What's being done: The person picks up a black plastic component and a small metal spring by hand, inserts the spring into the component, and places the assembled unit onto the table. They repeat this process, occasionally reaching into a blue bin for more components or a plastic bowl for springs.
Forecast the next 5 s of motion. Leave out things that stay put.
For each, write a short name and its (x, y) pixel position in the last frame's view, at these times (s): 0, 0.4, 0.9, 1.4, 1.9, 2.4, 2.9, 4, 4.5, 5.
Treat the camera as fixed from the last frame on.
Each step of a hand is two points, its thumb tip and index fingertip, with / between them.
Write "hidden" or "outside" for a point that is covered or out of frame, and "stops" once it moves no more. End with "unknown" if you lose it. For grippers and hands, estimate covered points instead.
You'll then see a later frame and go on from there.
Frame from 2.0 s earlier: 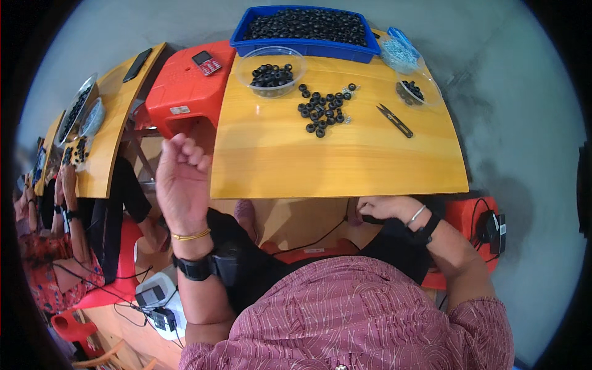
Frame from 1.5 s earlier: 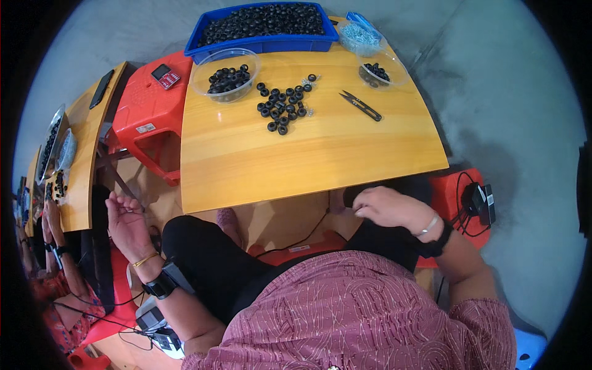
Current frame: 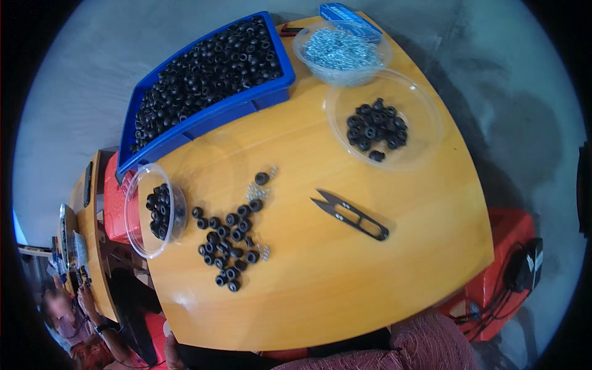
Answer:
left hand: (171, 328)/(179, 323) (171, 333)/(176, 330) (142, 314)/(148, 310) (142, 341)/(150, 337) outside outside outside (227, 338)/(245, 327) (222, 316)/(231, 307) (225, 319)/(239, 311)
right hand: (360, 226)/(358, 227) (341, 233)/(340, 233) (374, 243)/(371, 240) (402, 271)/(399, 270) outside outside outside (385, 202)/(384, 166) (262, 243)/(267, 235) (267, 256)/(258, 248)

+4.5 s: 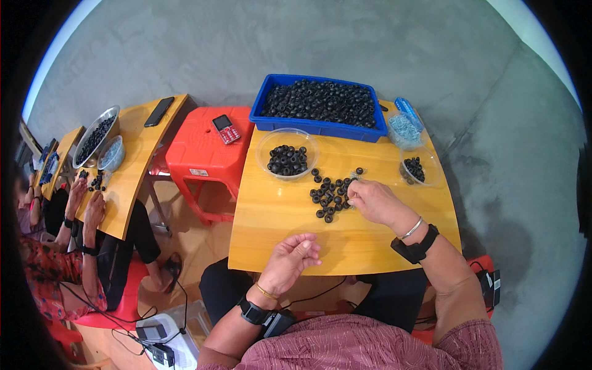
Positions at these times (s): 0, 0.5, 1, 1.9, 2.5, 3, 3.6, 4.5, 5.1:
round black plastic shell: (346, 205) (346, 206) (322, 254) (317, 247) (323, 259) (322, 262) (323, 258) (320, 263) (305, 247)
left hand: (306, 243)/(315, 238) (312, 242)/(322, 240) (320, 252)/(324, 254) (313, 248)/(321, 244) (324, 265)/(325, 251) (323, 268)/(323, 256) (314, 257)/(325, 252) (316, 263)/(324, 259) (301, 247)/(309, 246)
right hand: (353, 201)/(357, 199) (351, 211)/(351, 203) (336, 252)/(338, 245) (353, 201)/(357, 200) (358, 251)/(353, 248) (355, 257)/(348, 255) (352, 253)/(345, 250) (332, 267)/(325, 261) (333, 207)/(336, 205)

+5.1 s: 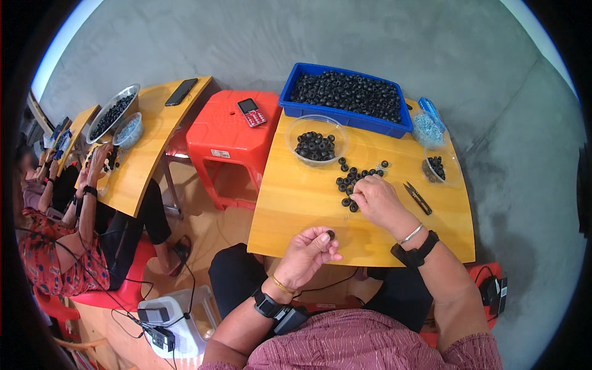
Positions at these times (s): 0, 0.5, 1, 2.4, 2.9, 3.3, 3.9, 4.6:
round black plastic shell: (330, 234) (329, 231) (329, 230) (330, 235) (334, 233) (342, 236) stops
small black plastic plunger: hidden hidden hidden hidden hidden (402, 216) (382, 223) hidden
right hand: (358, 197)/(361, 195) (353, 192)/(358, 192) (369, 188)/(371, 192) (362, 200)/(363, 198) (387, 197)/(381, 190) (401, 204)/(398, 199) (387, 220)/(381, 207) (386, 207)/(381, 207)

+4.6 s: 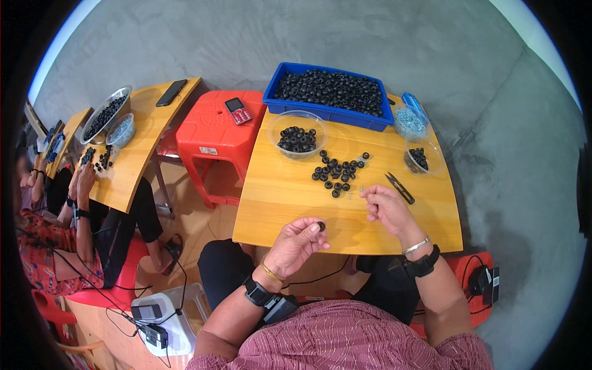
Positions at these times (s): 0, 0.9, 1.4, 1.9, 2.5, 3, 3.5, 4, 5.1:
round black plastic shell: (321, 226) (323, 227) (326, 233) (324, 231) (321, 229) (327, 230) stops
small metal spring: (350, 196) (350, 202) (337, 232) (333, 241) (321, 228) (328, 230) (331, 230) hidden hidden
small black plastic plunger: hidden hidden (355, 223) hidden hidden (355, 211) (354, 221) (346, 229) (353, 221)
left hand: (316, 227)/(323, 223) (317, 228)/(326, 224) (320, 236)/(327, 231) (326, 239)/(332, 233) (314, 231)/(323, 226) (323, 233)/(329, 228) stops
right hand: (368, 197)/(364, 197) (352, 204)/(354, 202) (344, 229)/(342, 226) (337, 238)/(339, 234) (369, 200)/(361, 198) (365, 202)/(345, 201) (363, 215)/(350, 215) (353, 223)/(351, 226) (353, 224)/(350, 219)

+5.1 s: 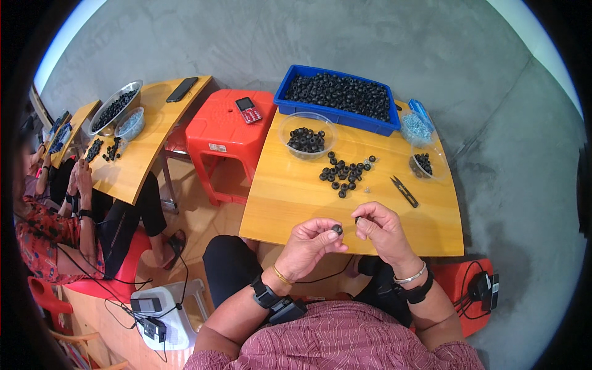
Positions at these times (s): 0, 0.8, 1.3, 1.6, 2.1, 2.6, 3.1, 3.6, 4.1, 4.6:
round black plastic shell: (337, 229) (338, 232) (337, 232) (337, 232) (339, 234) (339, 241) (339, 246) (339, 245) (339, 243) (340, 248)
small black plastic plunger: (358, 220) (347, 233) (344, 234) (348, 233) (345, 236) hidden hidden hidden (346, 246) hidden
left hand: (332, 232)/(339, 225) (335, 236)/(342, 230) (333, 236)/(338, 229) (333, 235)/(339, 230) (336, 236)/(341, 231) (338, 244)/(341, 240) (337, 247)/(340, 245) (336, 245)/(339, 244) (331, 239)/(337, 242) (334, 246)/(339, 246)
right hand: (359, 223)/(356, 218) (353, 234)/(355, 233) (350, 237)/(352, 238) (355, 236)/(356, 234) (351, 238)/(352, 239) (349, 245)/(349, 245) (349, 251)/(349, 251) (347, 249)/(349, 249) (348, 249)/(352, 245) (348, 253)/(352, 253)

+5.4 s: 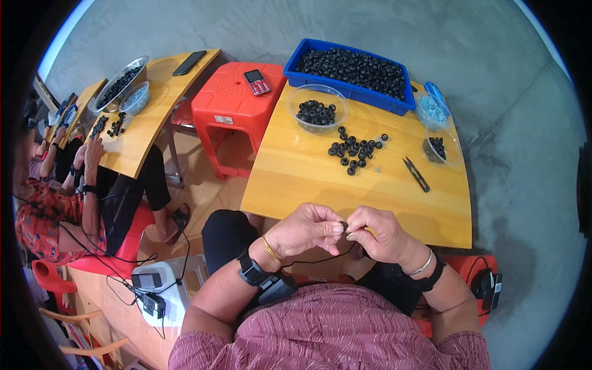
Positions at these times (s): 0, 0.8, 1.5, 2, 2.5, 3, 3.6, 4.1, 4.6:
round black plastic shell: (343, 226) (349, 232) (347, 225) (347, 224) (348, 223) (348, 222) (349, 233) (355, 232) (354, 231)
left hand: (337, 224)/(341, 224) (344, 229)/(347, 233) (350, 227)/(359, 232) (349, 225)/(358, 230) (347, 221)/(354, 226) (360, 252)/(355, 188) (369, 263)/(367, 217) (369, 269)/(375, 214) (371, 248)/(367, 221)
right hand: (351, 234)/(354, 232) (352, 241)/(343, 227) (351, 237)/(347, 221) (348, 236)/(343, 221) (346, 233)/(345, 223) (345, 237)/(344, 216) (340, 249)/(348, 221) (347, 245)/(356, 224) (351, 241)/(354, 225)

